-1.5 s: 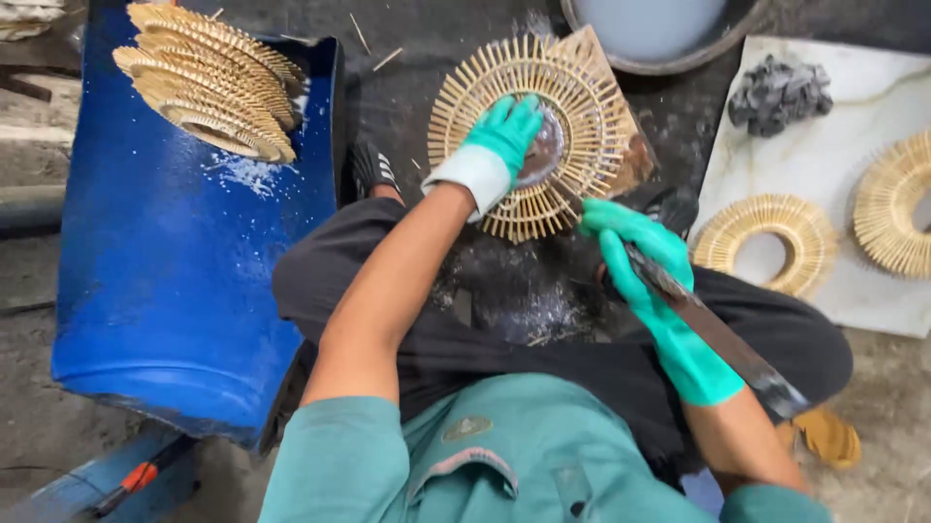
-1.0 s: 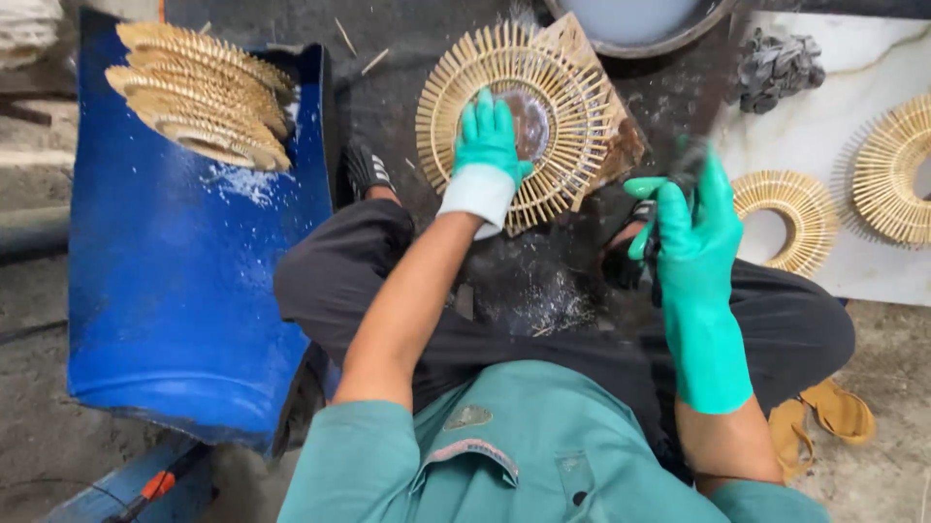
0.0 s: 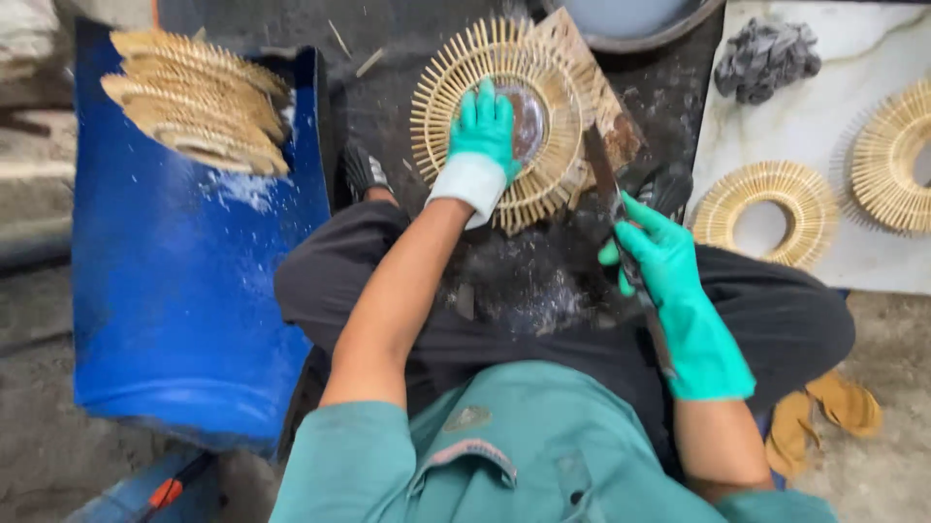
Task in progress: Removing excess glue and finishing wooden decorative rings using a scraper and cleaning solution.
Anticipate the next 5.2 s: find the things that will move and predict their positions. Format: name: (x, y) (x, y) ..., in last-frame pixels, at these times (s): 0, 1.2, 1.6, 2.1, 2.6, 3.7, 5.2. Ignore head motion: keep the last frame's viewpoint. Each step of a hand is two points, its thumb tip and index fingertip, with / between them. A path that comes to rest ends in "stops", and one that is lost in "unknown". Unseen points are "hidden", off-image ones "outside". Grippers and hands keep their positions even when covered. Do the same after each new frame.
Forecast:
long metal scraper blade: (627, 250) (598, 252) (625, 250) (599, 244) (608, 242) (620, 260) (614, 257)
right hand: (621, 228)/(615, 198) (594, 206)/(594, 178) (630, 221)/(629, 193) (597, 216)/(587, 189) (609, 212)/(599, 183) (633, 234)/(632, 205) (623, 229)/(621, 198)

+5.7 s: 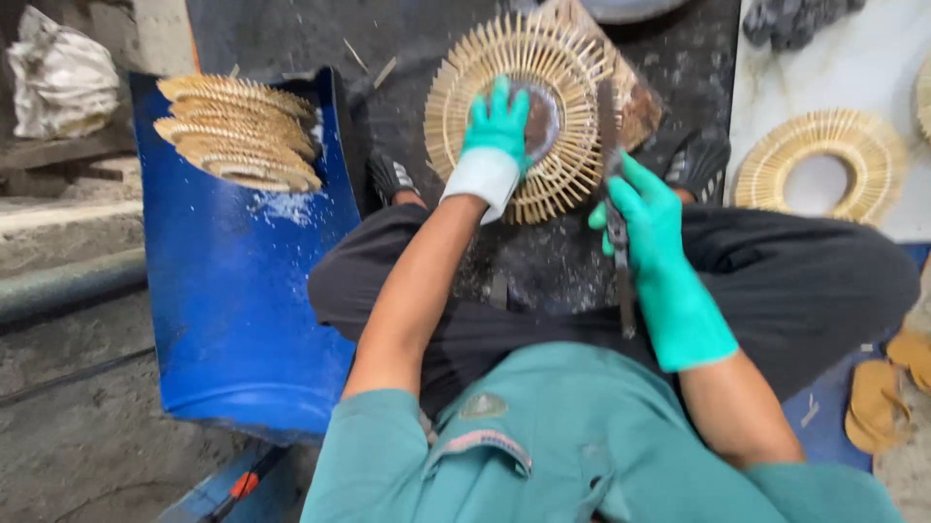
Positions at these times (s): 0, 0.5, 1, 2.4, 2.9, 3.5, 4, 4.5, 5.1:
long metal scraper blade: (617, 215) (617, 215) (662, 226) (686, 222) (697, 246) (659, 238) (645, 239) (651, 248) (639, 219)
left hand: (535, 152)/(524, 92) (524, 144)/(537, 105) (535, 157)/(512, 87) (536, 150)/(532, 76) (532, 154)/(529, 85) (542, 149)/(506, 79) (549, 151)/(530, 92) (551, 151)/(520, 89) (545, 165)/(544, 104)
right hand: (614, 184)/(613, 155) (611, 187)/(604, 164) (654, 185)/(650, 159) (607, 193)/(593, 170) (618, 198)/(612, 174) (655, 196)/(672, 154) (644, 211)/(643, 184) (637, 218)/(630, 191) (626, 182)/(622, 154)

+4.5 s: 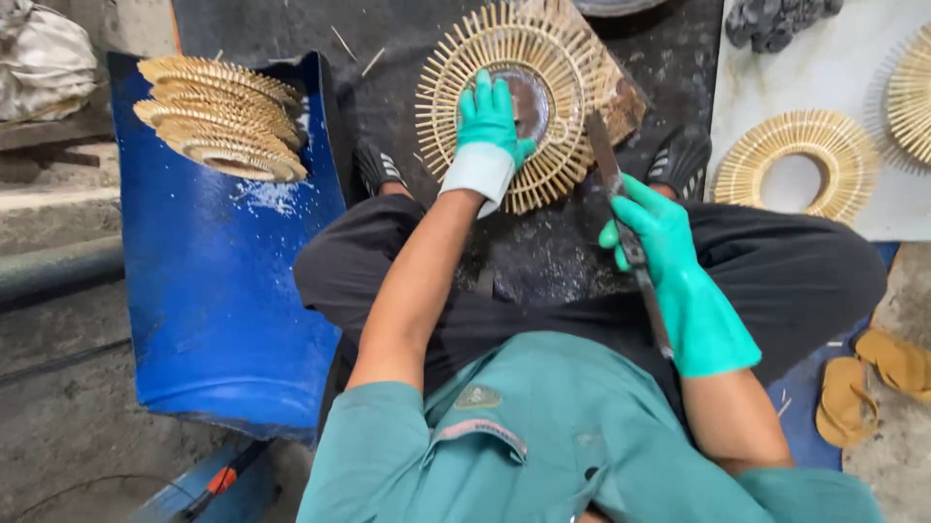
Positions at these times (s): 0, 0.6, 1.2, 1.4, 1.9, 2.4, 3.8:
spoked wooden ring with metal center disc: (511, 108) (508, 116) (512, 113) (509, 105) (506, 111) (504, 116) (526, 123)
long metal scraper blade: (628, 237) (618, 209) (630, 200) (639, 198) (634, 239) (623, 217) (626, 42)
left hand: (531, 144)/(501, 81) (526, 157)/(525, 96) (522, 151)/(529, 94) (524, 148)/(525, 88) (528, 147)/(519, 82) (527, 157)/(508, 89) (469, 145)/(459, 115)
right hand: (616, 207)/(608, 182) (606, 172)/(601, 145) (628, 171)/(623, 148) (637, 175)/(640, 144) (621, 198)/(608, 175) (612, 180)/(605, 156) (646, 59)/(653, 47)

